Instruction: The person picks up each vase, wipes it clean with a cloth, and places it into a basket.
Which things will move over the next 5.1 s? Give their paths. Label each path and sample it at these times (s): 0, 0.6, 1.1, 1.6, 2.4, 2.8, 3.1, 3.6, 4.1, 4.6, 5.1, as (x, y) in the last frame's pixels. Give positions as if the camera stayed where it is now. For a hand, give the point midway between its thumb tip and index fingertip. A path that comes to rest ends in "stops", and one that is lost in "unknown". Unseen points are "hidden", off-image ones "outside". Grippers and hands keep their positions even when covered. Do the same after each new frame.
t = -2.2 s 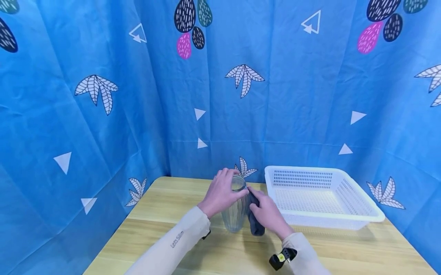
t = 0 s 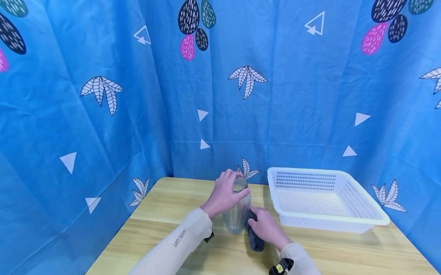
dark gray cloth with pink trim: (254, 231) (256, 203) (254, 231) (256, 211) (255, 232) (258, 222) (258, 203) (257, 229) (258, 221) (256, 213) (256, 233)
right hand: (247, 213) (250, 186) (244, 212) (249, 192) (245, 213) (248, 201) (251, 187) (248, 209) (250, 200) (250, 194) (246, 216)

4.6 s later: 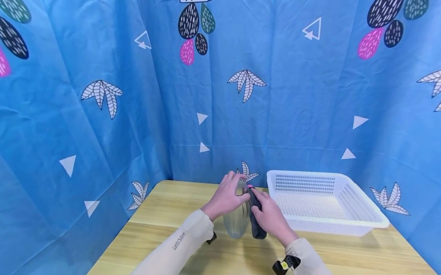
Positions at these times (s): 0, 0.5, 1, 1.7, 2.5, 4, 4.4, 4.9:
dark gray cloth with pink trim: (256, 216) (256, 236) (257, 207) (253, 237) (253, 210) (254, 234) (255, 229) (256, 205)
right hand: (250, 197) (245, 219) (250, 190) (244, 217) (247, 193) (247, 213) (247, 209) (250, 188)

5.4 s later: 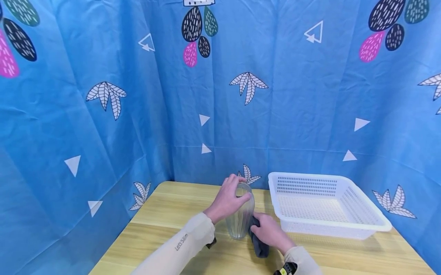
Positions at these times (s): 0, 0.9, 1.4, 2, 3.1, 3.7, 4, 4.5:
dark gray cloth with pink trim: (258, 239) (258, 217) (258, 237) (258, 208) (259, 210) (257, 236) (257, 236) (258, 210)
right hand: (247, 220) (250, 199) (247, 218) (252, 191) (253, 193) (250, 215) (250, 216) (253, 193)

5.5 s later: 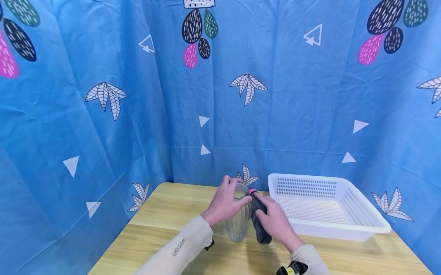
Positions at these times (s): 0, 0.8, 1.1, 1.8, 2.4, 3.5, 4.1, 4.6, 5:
dark gray cloth with pink trim: (260, 220) (255, 244) (256, 232) (257, 216) (258, 237) (256, 240) (258, 210) (256, 240) (258, 220)
right hand: (253, 201) (246, 222) (249, 212) (252, 198) (248, 218) (248, 220) (252, 193) (247, 221) (251, 200)

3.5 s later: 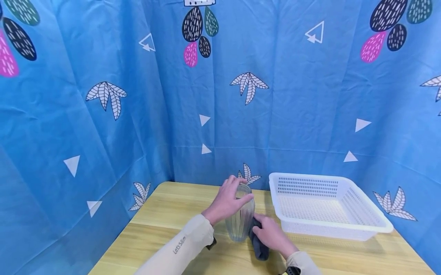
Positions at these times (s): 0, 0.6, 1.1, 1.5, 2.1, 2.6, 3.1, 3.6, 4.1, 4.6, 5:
dark gray cloth with pink trim: (257, 240) (259, 210) (257, 239) (260, 220) (258, 235) (259, 226) (258, 214) (261, 220) (260, 213) (261, 220) (259, 236)
right hand: (250, 220) (254, 192) (248, 221) (253, 199) (249, 216) (253, 206) (252, 196) (252, 201) (253, 196) (251, 201) (248, 214)

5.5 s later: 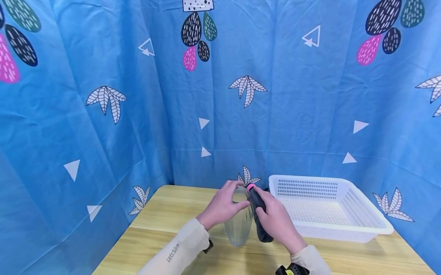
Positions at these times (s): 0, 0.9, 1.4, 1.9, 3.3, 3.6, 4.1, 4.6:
dark gray cloth with pink trim: (260, 216) (259, 246) (261, 231) (261, 218) (260, 211) (260, 216) (257, 244) (263, 243)
right hand: (254, 197) (249, 226) (252, 209) (252, 199) (251, 193) (249, 196) (248, 229) (254, 225)

